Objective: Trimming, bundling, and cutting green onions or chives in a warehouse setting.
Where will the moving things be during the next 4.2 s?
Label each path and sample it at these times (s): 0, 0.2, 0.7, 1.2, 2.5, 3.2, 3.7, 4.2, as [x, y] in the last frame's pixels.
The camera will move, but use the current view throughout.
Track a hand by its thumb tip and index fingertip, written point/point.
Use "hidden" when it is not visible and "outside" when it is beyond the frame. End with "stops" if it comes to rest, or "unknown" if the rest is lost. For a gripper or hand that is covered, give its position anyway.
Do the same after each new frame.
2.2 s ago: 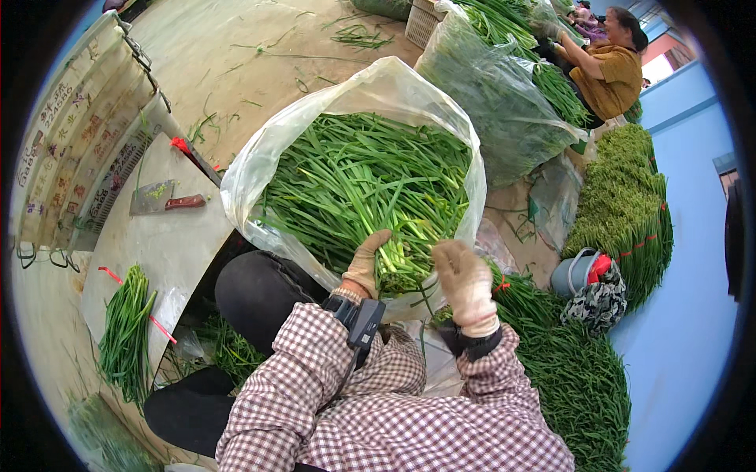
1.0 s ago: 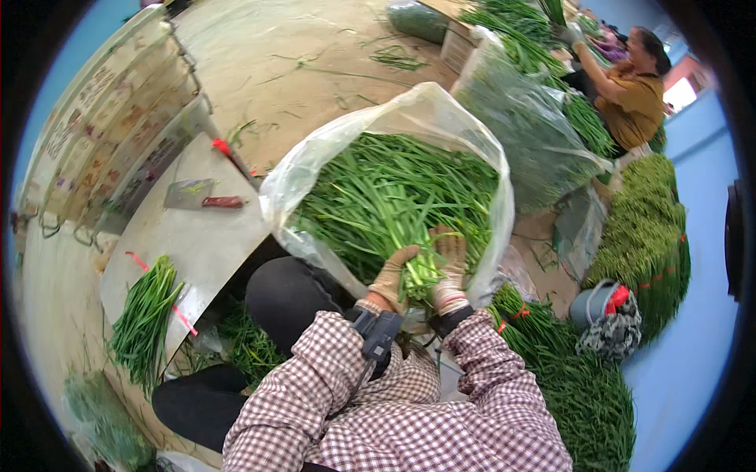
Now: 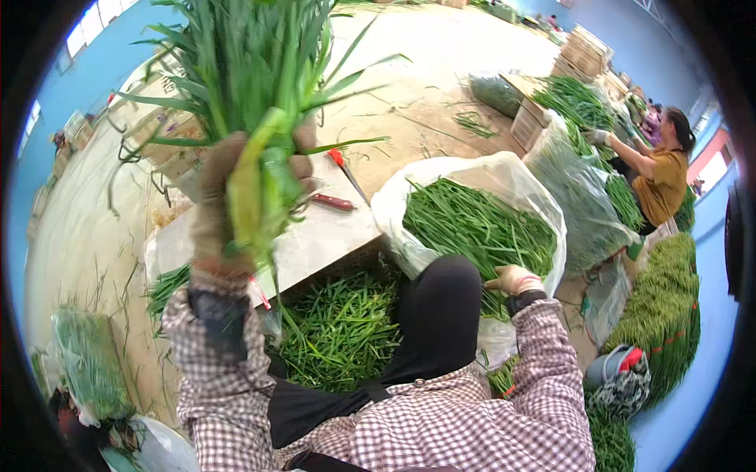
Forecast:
bunch of green chives: [260, 94] [281, 176] [303, 220] [302, 216] [280, 157] [174, 190] [168, 177] [174, 183]
left hand: [228, 141]/[288, 129] [305, 215]/[315, 215] [309, 255]/[279, 254] [305, 211]/[302, 230] [309, 160]/[283, 132] [139, 125]/[139, 130] [93, 146]/[107, 147] [87, 160]/[98, 161]
right hand: [484, 282]/[498, 264] [454, 224]/[461, 216] [340, 211]/[350, 216] [305, 226]/[309, 221] [278, 203]/[270, 171] [341, 303]/[340, 297] [231, 275]/[226, 238] [365, 318]/[362, 314]

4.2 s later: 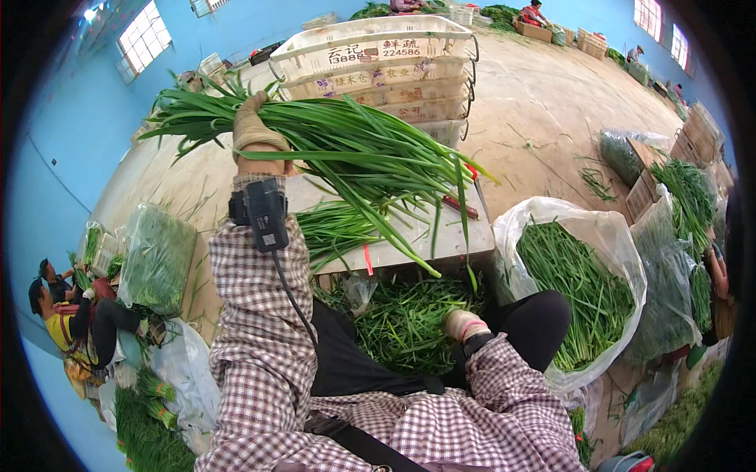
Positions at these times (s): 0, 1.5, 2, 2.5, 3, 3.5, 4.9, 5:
bunch of green chives: [331, 136] [297, 190] [293, 218] [313, 220] [238, 195] [242, 237] [244, 350] [254, 362]
left hand: [255, 87]/[264, 92] [226, 125]/[234, 130] [243, 162]/[249, 172] [271, 151]/[276, 159] [159, 139]/[176, 136] [147, 223]/[149, 187] [146, 382]/[163, 396] [155, 398]/[178, 421]
right hand: [443, 324]/[442, 320] [455, 248]/[449, 252] [392, 263]/[371, 239] [410, 318]/[395, 302] [427, 290]/[425, 258] [424, 327]/[421, 313] [387, 288]/[385, 261] [375, 295]/[372, 280]

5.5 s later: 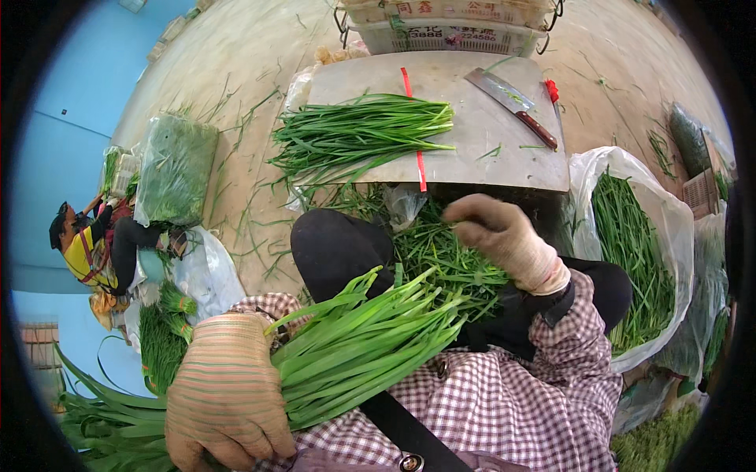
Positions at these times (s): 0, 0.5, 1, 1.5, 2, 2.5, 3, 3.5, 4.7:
bunch of green chives: [307, 372] [315, 361] [331, 364] [335, 363] [339, 379] [355, 388] [325, 384] [292, 56] [319, 63]
left hand: [185, 447]/outside outside [198, 470]/outside [193, 469]/outside outside outside outside outside [226, 12]/[236, 18]
right hand: [455, 232]/[451, 215] [466, 253]/[459, 237] [442, 282]/[429, 270] [460, 277]/[447, 259] [472, 325]/[424, 292] [456, 278]/[424, 243] [497, 269]/[494, 256] [506, 203]/[501, 186] [458, 256]/[464, 241]

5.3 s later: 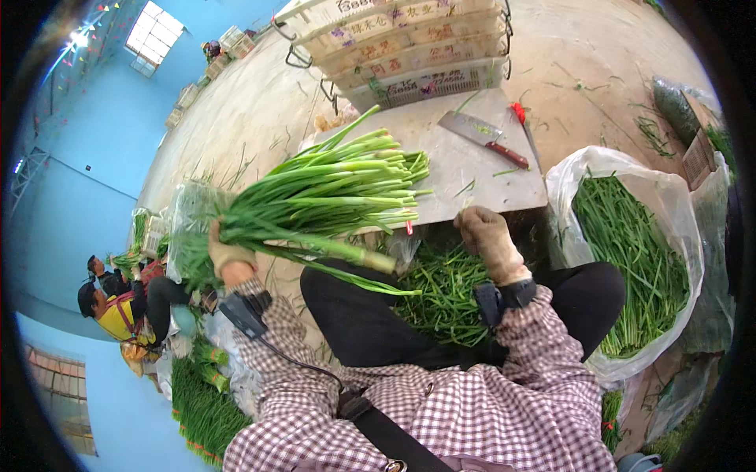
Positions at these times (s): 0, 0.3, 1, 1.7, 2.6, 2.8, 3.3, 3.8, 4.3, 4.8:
bunch of green chives: [301, 201] [314, 257] [317, 273] [317, 278] [325, 274] [326, 276] [327, 282] [324, 283] [325, 290] [320, 296]
left hand: [212, 218]/[222, 206] [248, 288]/[258, 276] [254, 301]/[263, 292] [257, 298]/[269, 290] [261, 298]/[273, 293] [261, 301]/[272, 296] [262, 299]/[271, 296] [261, 299]/[270, 297] [259, 304]/[265, 296] [266, 305]/[276, 296]
right hand: [460, 211]/[455, 220] [379, 294]/[381, 286] [358, 265]/[373, 250] [426, 296]/[431, 272] [398, 306]/[378, 287] [367, 265]/[355, 254] [357, 280]/[364, 261] [352, 272]/[353, 255] [494, 290]/[496, 291] [364, 255]/[366, 242]

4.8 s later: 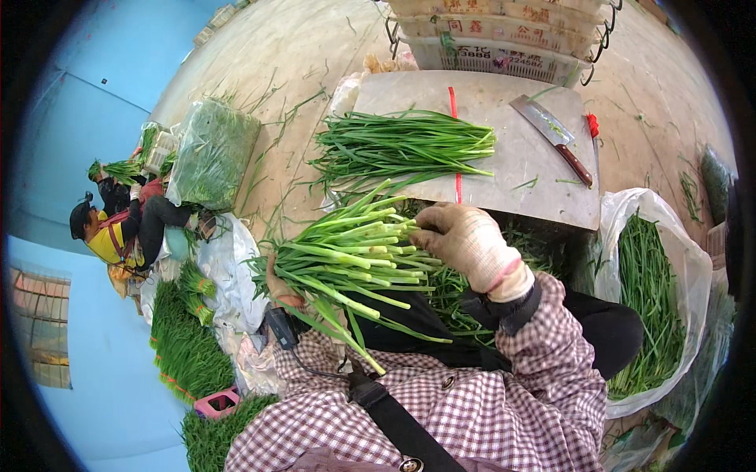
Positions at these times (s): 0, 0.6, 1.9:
right hand: [418, 234]/[422, 218] [424, 261]/[417, 245] [522, 274]/[523, 243]

